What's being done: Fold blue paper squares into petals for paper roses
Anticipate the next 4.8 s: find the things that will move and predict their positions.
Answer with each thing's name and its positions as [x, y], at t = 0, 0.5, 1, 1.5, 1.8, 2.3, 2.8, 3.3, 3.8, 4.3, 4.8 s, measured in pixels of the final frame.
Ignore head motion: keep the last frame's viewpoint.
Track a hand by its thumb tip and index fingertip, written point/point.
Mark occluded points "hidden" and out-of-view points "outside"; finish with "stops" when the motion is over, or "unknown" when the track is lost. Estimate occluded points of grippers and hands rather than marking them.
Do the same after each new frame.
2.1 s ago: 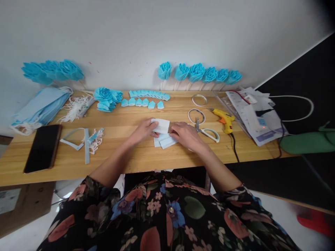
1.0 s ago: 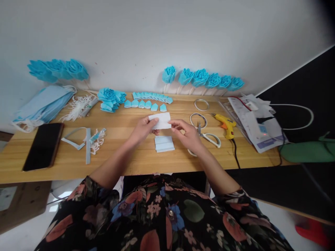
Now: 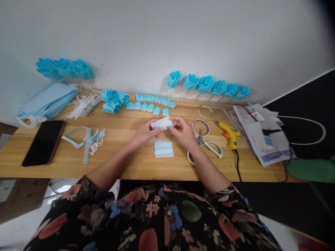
left hand: [165, 129]/[163, 124] [163, 131]/[164, 122] [168, 130]/[165, 135] [166, 131]/[162, 138] [165, 130]/[160, 137] [163, 128]/[160, 135] [165, 128]/[162, 135] [161, 124]/[160, 130] [166, 127]/[161, 135] [166, 130]/[162, 137] [166, 130]/[164, 137]
right hand: [168, 127]/[169, 120] [168, 131]/[166, 119] [168, 131]/[168, 122] [170, 127]/[171, 132] [171, 127]/[170, 131] [165, 134]/[166, 125] [166, 133]/[166, 122] [171, 132]/[166, 122] [167, 133]/[163, 134] [169, 130]/[169, 130] [170, 129]/[170, 122]

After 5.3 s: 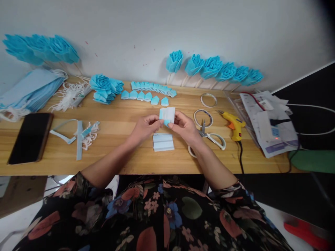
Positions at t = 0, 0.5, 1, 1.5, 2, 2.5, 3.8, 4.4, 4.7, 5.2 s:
blue and white paper square: [167, 116] [170, 117] [169, 120] [169, 126] [168, 126] [165, 127] [169, 125] [166, 117] stops
right hand: [167, 124]/[166, 115] [167, 123]/[167, 117] [166, 124]/[167, 121] [167, 123]/[167, 120] [168, 124]/[167, 123] [170, 124]/[163, 122] [166, 126]/[168, 129] [173, 119]/[171, 117] [168, 123]/[169, 123] [170, 122]/[172, 124]

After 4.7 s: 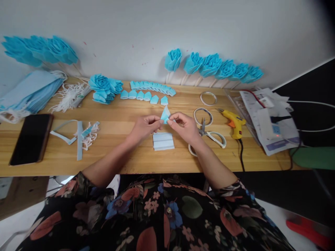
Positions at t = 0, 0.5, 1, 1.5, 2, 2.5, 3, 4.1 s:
left hand: [164, 121]/[161, 127] [164, 121]/[162, 128] [162, 123]/[160, 130] [164, 125]/[161, 131] [166, 121]/[163, 126] [164, 120]/[161, 125] [166, 122]/[163, 126] [171, 125]/[163, 128]

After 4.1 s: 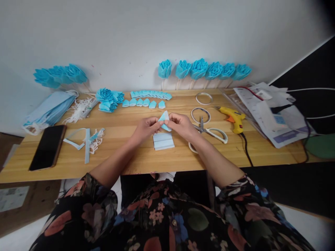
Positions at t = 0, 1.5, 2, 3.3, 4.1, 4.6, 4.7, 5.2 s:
blue and white paper square: [165, 121] [168, 112] [168, 114] [169, 120] stops
left hand: [167, 123]/[161, 128] [169, 115]/[163, 124] [169, 118]/[164, 124] [173, 119]/[166, 125] [171, 119]/[165, 123] stops
right hand: [163, 121]/[169, 126] [170, 118]/[168, 107] [169, 119]/[167, 117] [174, 119]/[165, 118] [177, 110]/[171, 118] [171, 117]/[174, 120] stops

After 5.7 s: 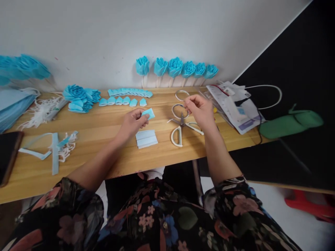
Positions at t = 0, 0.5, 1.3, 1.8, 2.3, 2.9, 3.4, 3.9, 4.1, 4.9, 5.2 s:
blue and white paper square: [149, 114] [149, 115] [150, 115] [151, 116] [150, 115] [150, 115] [150, 116] [151, 116] [151, 116] [156, 124] [156, 125]
left hand: [149, 116]/[146, 119] [150, 117]/[147, 119] [150, 116]/[147, 120] [151, 118]/[148, 121] [150, 117]/[147, 120] [152, 118]/[148, 121] [152, 118]/[149, 121] [152, 118]/[148, 121] [152, 118]/[149, 120] [157, 125]/[152, 128] [156, 126]/[153, 129]
right hand: [184, 99]/[185, 103] [172, 121]/[171, 121] [183, 114]/[178, 115] [173, 120]/[172, 122] [176, 118]/[175, 120] [178, 115]/[176, 115] [175, 118]/[173, 119] [175, 118]/[173, 120] [176, 116]/[175, 118] [164, 123]/[157, 123] [163, 124]/[157, 124]

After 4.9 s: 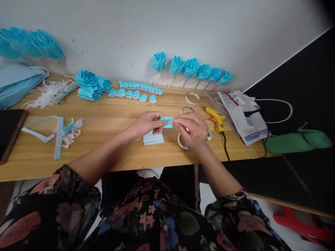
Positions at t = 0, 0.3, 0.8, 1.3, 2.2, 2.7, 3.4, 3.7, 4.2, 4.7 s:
blue and white paper square: [167, 122] [167, 124] [167, 123] [167, 123] [167, 123] [167, 122] [165, 121] [165, 122] [159, 127] [165, 125]
right hand: [176, 122]/[169, 122] [175, 123]/[169, 122] [175, 122]/[170, 122] [174, 124]/[169, 123] [176, 120]/[175, 119] [177, 124]/[170, 121] [173, 131]/[165, 124] [173, 131]/[167, 124] [169, 134]/[162, 128] [177, 125]/[173, 113]

